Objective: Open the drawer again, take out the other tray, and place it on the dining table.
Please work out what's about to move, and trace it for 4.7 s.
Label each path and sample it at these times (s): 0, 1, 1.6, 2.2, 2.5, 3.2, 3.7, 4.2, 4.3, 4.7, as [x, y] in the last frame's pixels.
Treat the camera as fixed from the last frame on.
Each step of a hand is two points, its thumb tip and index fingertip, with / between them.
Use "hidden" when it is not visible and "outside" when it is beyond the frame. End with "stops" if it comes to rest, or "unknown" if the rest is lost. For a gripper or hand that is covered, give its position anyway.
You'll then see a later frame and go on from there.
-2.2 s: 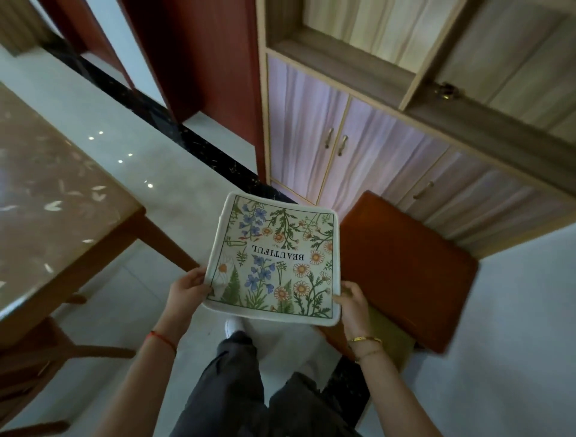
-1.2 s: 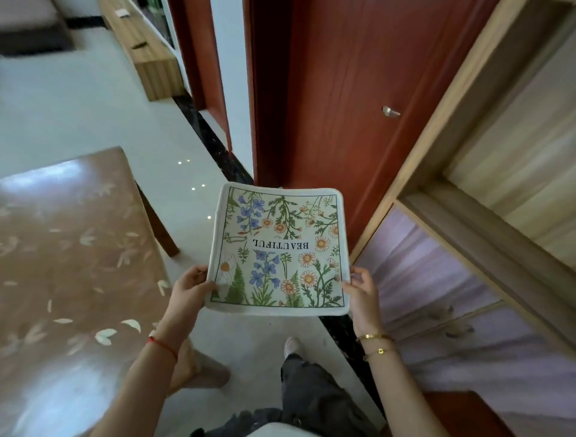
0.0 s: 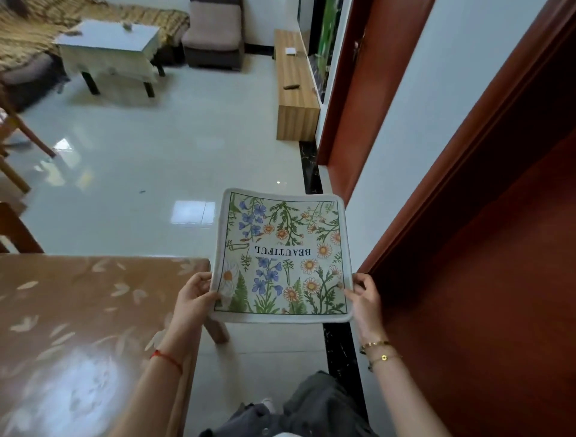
square floral tray printed BEAUTIFUL: [282, 255] [186, 133] [80, 115] outside outside outside outside outside outside outside
left hand: [219, 301]/[220, 283] [169, 166]/[156, 157] [71, 148]/[55, 139] outside outside outside outside outside outside outside
right hand: [342, 292]/[346, 279] [231, 132]/[229, 127] [131, 110]/[126, 104] [8, 110]/outside outside outside outside outside outside outside

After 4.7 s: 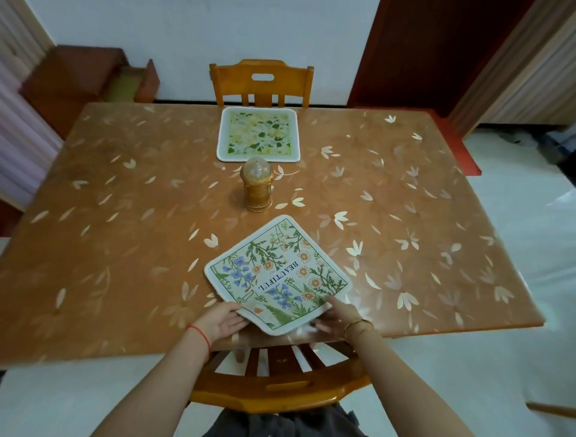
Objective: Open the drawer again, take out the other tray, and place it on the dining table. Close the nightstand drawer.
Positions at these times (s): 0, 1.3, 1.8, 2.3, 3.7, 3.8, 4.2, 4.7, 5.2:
square floral tray printed BEAUTIFUL: [277, 274] [290, 282] [283, 276] [271, 275] [263, 277] stops
left hand: [245, 310]/[245, 306] [282, 338]/[279, 333] [230, 324]/[227, 313] [216, 327]/[213, 318] [205, 332]/[204, 322] [206, 332]/[205, 322] [206, 325]/[202, 316] [218, 264]/[213, 243] [242, 247]/[242, 228]
right hand: [319, 302]/[320, 310] [324, 331]/[318, 320] [334, 289]/[335, 283] [324, 294]/[321, 281] [328, 302]/[326, 295] [329, 302]/[327, 295] [326, 296]/[326, 293] [295, 254]/[297, 244] [268, 242]/[268, 227]

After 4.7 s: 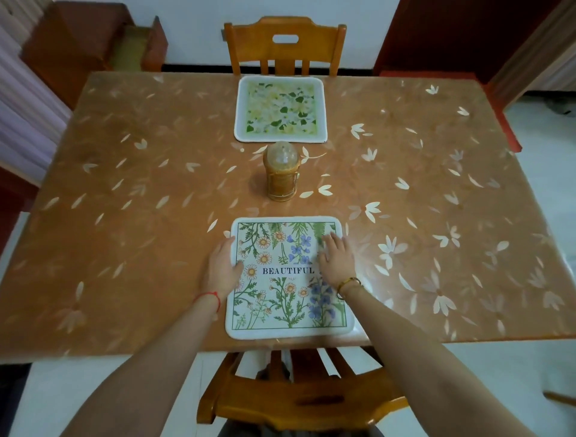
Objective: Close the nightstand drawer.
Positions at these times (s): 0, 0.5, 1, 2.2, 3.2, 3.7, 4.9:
left hand: [240, 262]/[234, 239] [265, 242]/[264, 221] [251, 243]/[236, 226] [253, 315]/[242, 289] [265, 351]/[264, 322] [247, 333]/[241, 303] [262, 274]/[253, 250]
right hand: [323, 253]/[324, 240] [293, 238]/[292, 221] [326, 235]/[331, 223] [331, 299]/[336, 280] [319, 340]/[321, 327] [336, 317]/[341, 296] [313, 267]/[321, 246]

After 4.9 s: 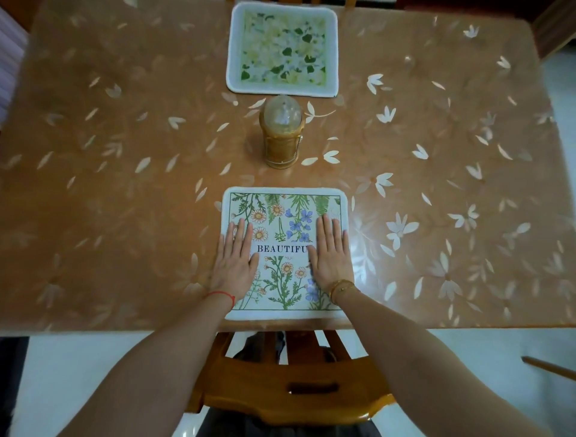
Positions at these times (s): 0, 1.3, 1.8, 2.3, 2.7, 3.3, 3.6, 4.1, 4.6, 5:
left hand: [256, 251]/[246, 224] [255, 298]/[239, 267] [262, 299]/[255, 270] [402, 318]/[411, 310] outside outside outside outside outside outside
right hand: [313, 245]/[324, 221] [318, 300]/[339, 268] [360, 289]/[353, 291] [497, 364]/[475, 347] outside outside outside outside outside outside

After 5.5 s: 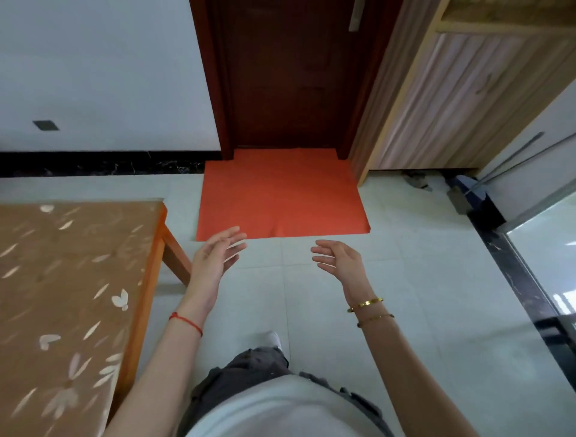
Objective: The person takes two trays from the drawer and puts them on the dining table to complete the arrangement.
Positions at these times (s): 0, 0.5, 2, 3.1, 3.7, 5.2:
left hand: [227, 238]/[240, 230] [220, 155]/[227, 149] [107, 60]/[107, 54] [9, 33]/[6, 31] outside outside
right hand: [331, 247]/[316, 246] [297, 163]/[285, 165] [156, 49]/[152, 57] [49, 23]/[48, 31] outside outside

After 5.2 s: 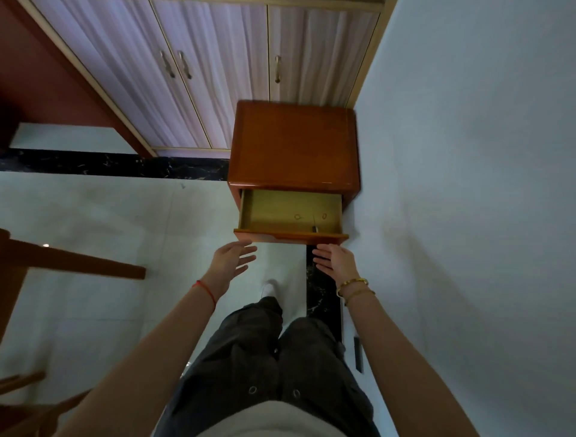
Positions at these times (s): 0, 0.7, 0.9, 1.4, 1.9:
wooden nightstand drawer: [291, 214] [291, 214] [291, 214] [292, 212] [293, 198]
left hand: [243, 247]/[253, 245] [260, 236]/[265, 237] [262, 242]/[265, 239] [265, 234]/[262, 230] [269, 212]/[263, 204]
right hand: [327, 248]/[316, 250] [321, 238]/[318, 242] [318, 236]/[317, 241] [318, 228]/[317, 231] [321, 202]/[318, 206]

